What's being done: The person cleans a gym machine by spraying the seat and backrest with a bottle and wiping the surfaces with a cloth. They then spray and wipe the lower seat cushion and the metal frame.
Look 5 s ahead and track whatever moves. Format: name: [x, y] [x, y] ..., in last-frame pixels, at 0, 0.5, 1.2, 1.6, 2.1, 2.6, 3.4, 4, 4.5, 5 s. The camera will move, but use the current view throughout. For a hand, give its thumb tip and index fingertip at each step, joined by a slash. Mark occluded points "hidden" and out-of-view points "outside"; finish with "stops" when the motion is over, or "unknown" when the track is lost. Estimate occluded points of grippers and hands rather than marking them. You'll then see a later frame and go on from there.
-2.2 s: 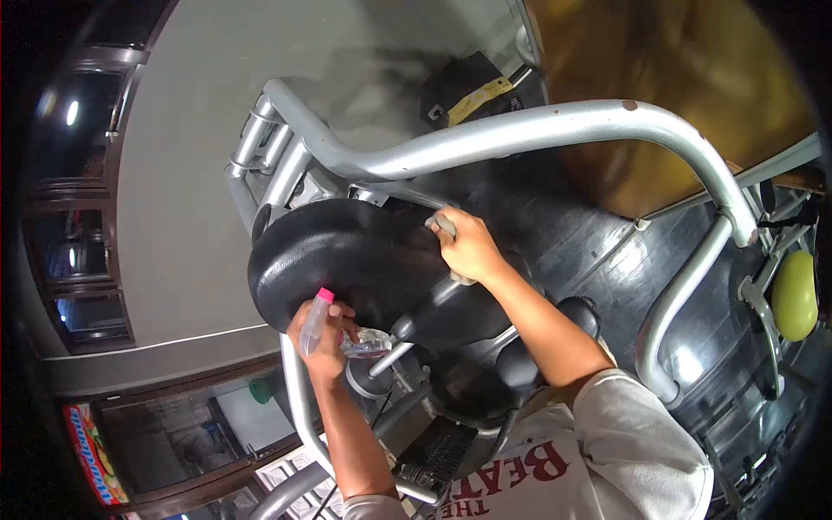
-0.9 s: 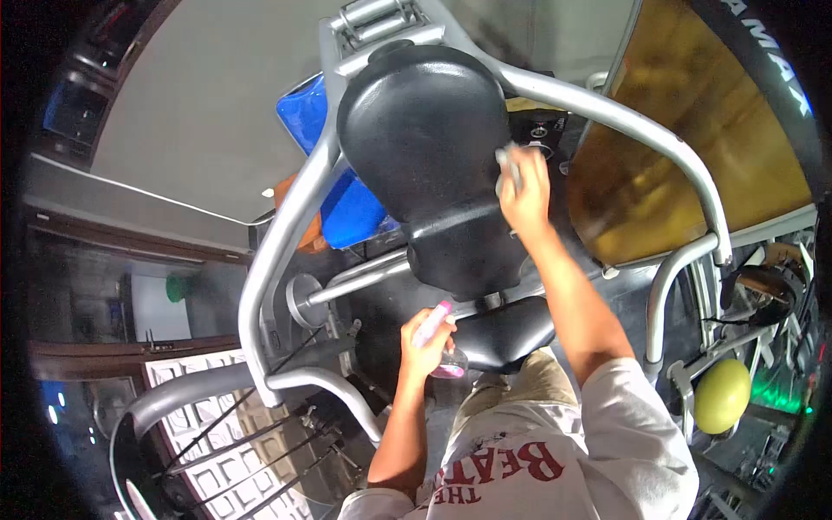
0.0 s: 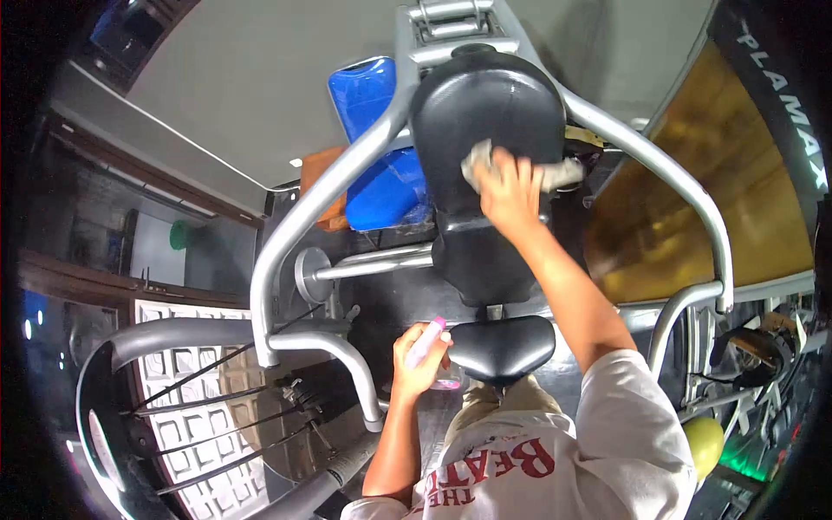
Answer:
clear spray bottle with pink nozzle: [434, 356] [432, 365] [429, 370] [426, 351] [434, 315] [426, 297] [342, 279] [339, 290] [342, 292] [340, 297]
beige cleaning cloth: [501, 166] [496, 67] [449, 139] [510, 307] [536, 323] [513, 300] [467, 233] [467, 222] [463, 248] [461, 237]
left hand: [447, 339]/[444, 339] [442, 348]/[440, 350] [430, 345]/[429, 348] [434, 331]/[429, 336] [447, 283]/[438, 290] [459, 275]/[438, 272] [379, 245]/[373, 233] [377, 248]/[362, 237] [385, 257]/[372, 237] [385, 259]/[373, 236]
right hand: [489, 180]/[475, 164] [482, 83]/[485, 65] [456, 163]/[439, 148] [507, 281]/[509, 279] [540, 301]/[531, 302] [515, 288]/[514, 283] [469, 246]/[468, 236] [470, 237]/[465, 225] [471, 258]/[460, 249] [464, 251]/[458, 240]

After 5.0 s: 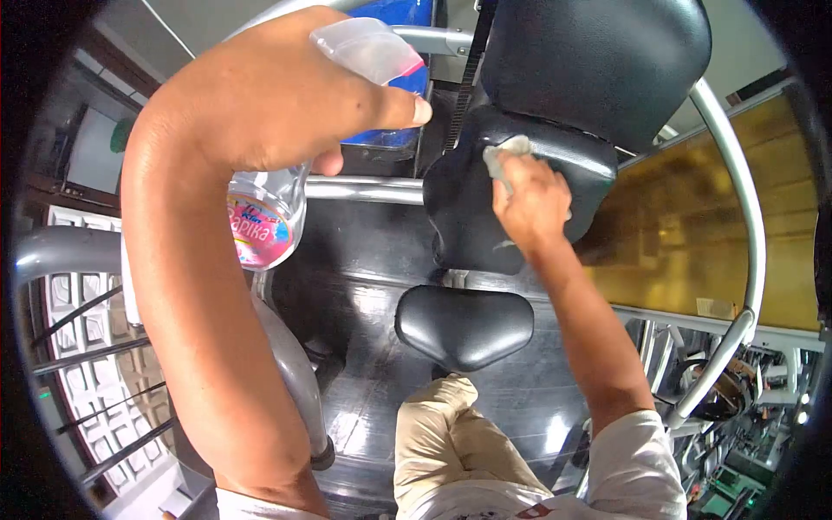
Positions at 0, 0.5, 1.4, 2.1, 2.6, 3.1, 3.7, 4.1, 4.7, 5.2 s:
clear spray bottle with pink nozzle: [273, 192] [280, 190] [282, 191] [305, 207] [351, 212] [381, 212] [378, 205] [374, 205] [372, 200] [470, 159]
beige cleaning cloth: [504, 157] [478, 205] [479, 197] [493, 194] [545, 148] [506, 202] [541, 189] [546, 168] [504, 199] [547, 185]
left hand: [427, 110]/[396, 70] [424, 126]/[392, 79] [437, 124]/[403, 82] [489, 109]/[455, 87] [594, 179]/[523, 141] [539, 180]/[507, 156] [512, 191]/[492, 157] [516, 187]/[497, 153] [500, 180]/[482, 150] [527, 174]/[511, 154]
right hand: [500, 180]/[499, 160] [477, 220]/[476, 203] [489, 210]/[481, 194] [494, 213]/[490, 196] [532, 169]/[539, 151] [499, 216]/[505, 202] [534, 188]/[537, 171] [535, 183]/[542, 161] [516, 210]/[517, 191] [548, 199]/[549, 181]

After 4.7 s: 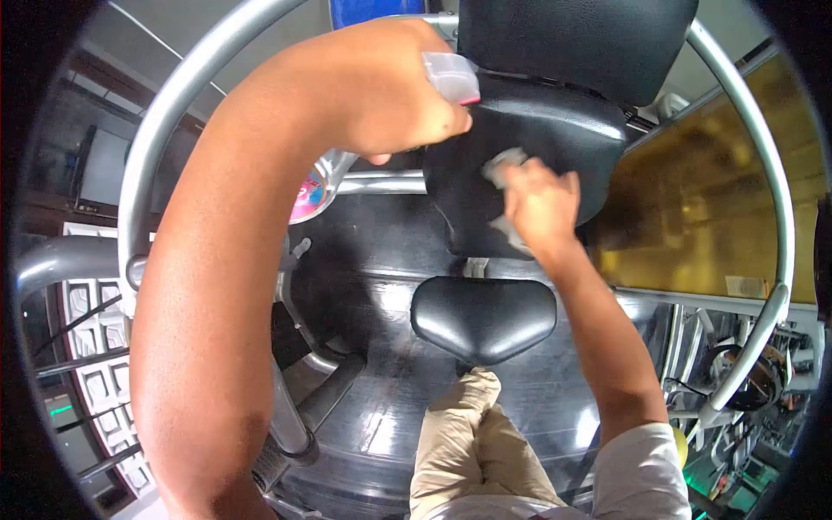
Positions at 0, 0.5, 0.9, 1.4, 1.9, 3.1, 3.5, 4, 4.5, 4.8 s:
clear spray bottle with pink nozzle: [331, 169] [431, 110] [489, 113] [524, 130] [537, 119] [526, 89] [537, 90] [535, 85] [544, 66] [540, 82]
beige cleaning cloth: [504, 172] [548, 151] [580, 144] [499, 196] [602, 145] [592, 133] [598, 129] [535, 177] [607, 129] [571, 141]
left hand: [469, 130]/[452, 105] [502, 120]/[482, 101] [532, 147]/[517, 117] [557, 153]/[540, 140] [566, 141]/[547, 117] [562, 112]/[547, 90] [572, 118]/[549, 90] [578, 122]/[557, 89] [586, 95]/[571, 68] [575, 95]/[562, 71]
right hand: [519, 182]/[517, 162] [551, 166]/[550, 146] [571, 163]/[580, 143] [505, 215]/[501, 200] [607, 150]/[611, 138] [594, 141]/[603, 122] [589, 141]/[596, 122] [540, 189]/[541, 171] [603, 132]/[613, 118] [570, 162]/[576, 136]

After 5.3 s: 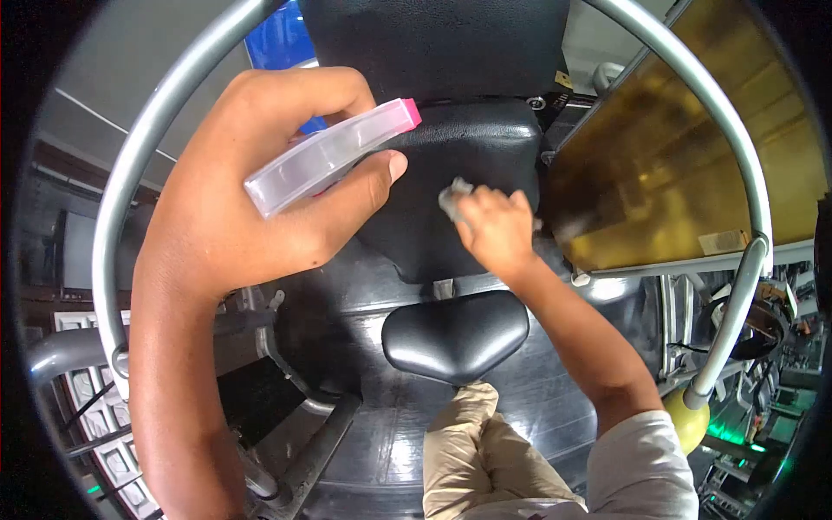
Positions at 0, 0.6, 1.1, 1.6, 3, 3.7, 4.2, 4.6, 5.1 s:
clear spray bottle with pink nozzle: [326, 159] [324, 163] [352, 189] [343, 176] [408, 268] [406, 228] [401, 208] [386, 195] [373, 191]
beige cleaning cloth: [455, 199] [515, 135] [467, 193] [513, 157] [519, 206] [502, 189] [499, 199] [503, 162] [502, 199]
left hand: [387, 165]/[368, 140] [382, 176]/[356, 161] [388, 200]/[377, 180] [389, 193]/[370, 175] [428, 257]/[428, 225] [432, 213]/[427, 183] [437, 197]/[415, 181] [419, 180]/[393, 171] [415, 178]/[390, 170]
right hand: [460, 218]/[458, 197] [506, 151]/[513, 129] [478, 210]/[474, 194] [504, 166]/[509, 140] [534, 186]/[542, 172] [495, 207]/[504, 180] [498, 218]/[499, 197] [508, 170]/[509, 144] [513, 173]/[518, 150]

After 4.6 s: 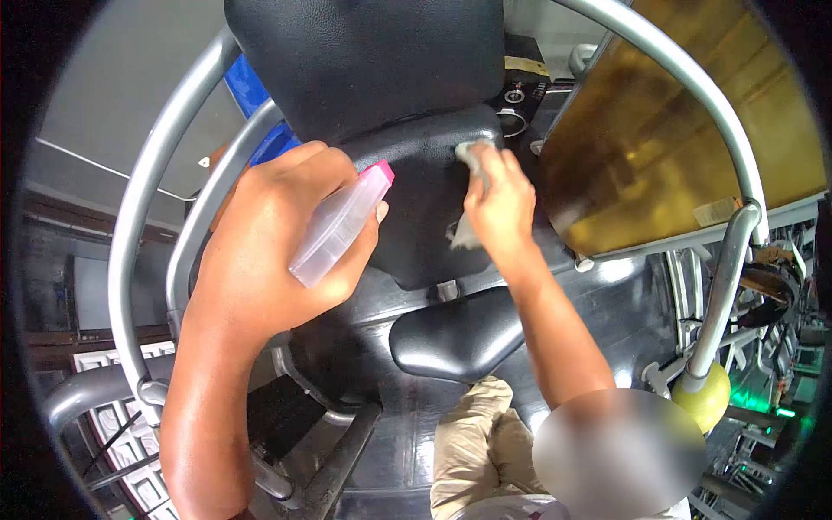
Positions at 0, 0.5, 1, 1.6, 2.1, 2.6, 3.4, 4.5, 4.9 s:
clear spray bottle with pink nozzle: [341, 226] [328, 225] [322, 217] [311, 215] [263, 209] [276, 208] [309, 214] [319, 201] [278, 218]
beige cleaning cloth: [471, 166] [475, 202] [458, 175] [445, 208] [432, 210] [428, 222] [479, 211] [481, 190] [511, 321]
left hand: [367, 208]/[343, 204] [362, 208]/[339, 205] [359, 205]/[337, 205] [358, 213]/[321, 209] [313, 203]/[288, 204] [328, 201]/[299, 196] [349, 207]/[326, 201] [358, 192]/[342, 181] [346, 200]/[323, 193]
right hand: [477, 174]/[474, 149] [483, 175]/[484, 152] [463, 180]/[465, 159] [452, 221]/[451, 205] [436, 226]/[434, 207] [430, 237]/[429, 222] [487, 148]/[491, 138] [479, 185]/[484, 173] [518, 260]/[518, 259]

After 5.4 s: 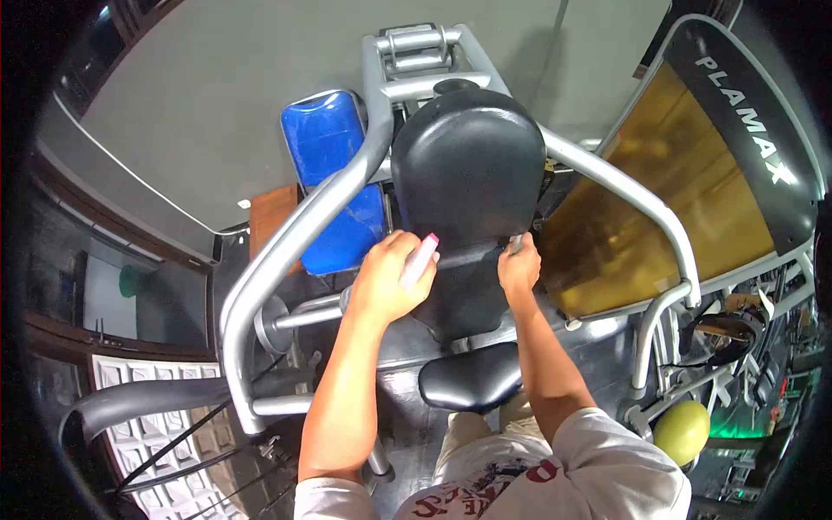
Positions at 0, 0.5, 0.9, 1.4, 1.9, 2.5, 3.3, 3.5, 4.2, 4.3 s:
clear spray bottle with pink nozzle: [408, 269] [410, 271] [409, 271] [410, 267] [409, 263] [399, 261] [403, 261] [398, 272] [400, 258] [387, 256]
beige cleaning cloth: [515, 244] [503, 257] [478, 282] [497, 274] [502, 257] [466, 274] [485, 266] [468, 286] [483, 265] [435, 277]
left hand: [434, 257]/[420, 255] [434, 264]/[422, 261] [433, 263]/[421, 261] [428, 257]/[415, 256] [427, 256]/[415, 255] [417, 253]/[406, 251] [422, 257]/[410, 256] [420, 261]/[408, 260] [415, 249]/[401, 250] [402, 249]/[390, 250]
right hand: [511, 244]/[519, 241] [500, 252]/[505, 242] [488, 257]/[495, 248] [501, 256]/[505, 244] [498, 259]/[502, 245] [465, 265]/[471, 258] [488, 247]/[494, 239] [471, 260]/[478, 250] [478, 253]/[483, 242] [433, 267]/[439, 258]

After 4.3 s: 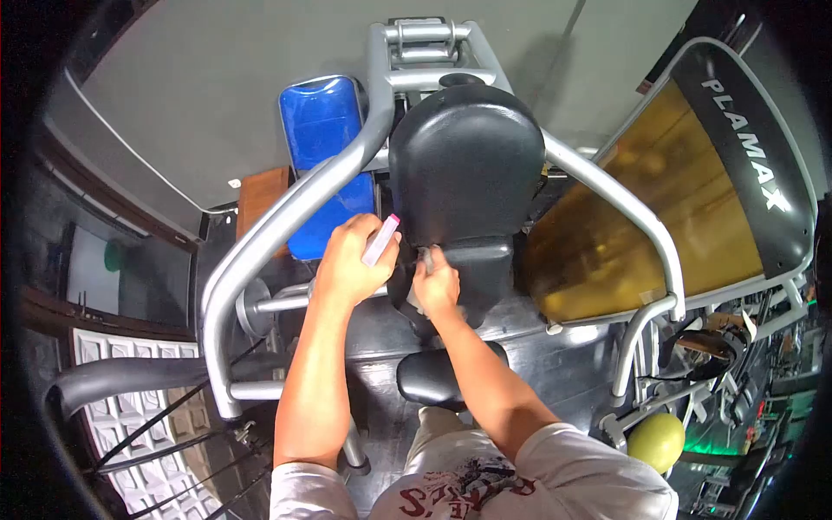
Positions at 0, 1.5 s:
clear spray bottle with pink nozzle: [378, 244] [360, 248]
beige cleaning cloth: [422, 270] [441, 261]
right hand: [421, 260]/[427, 251] [440, 270]/[442, 252]

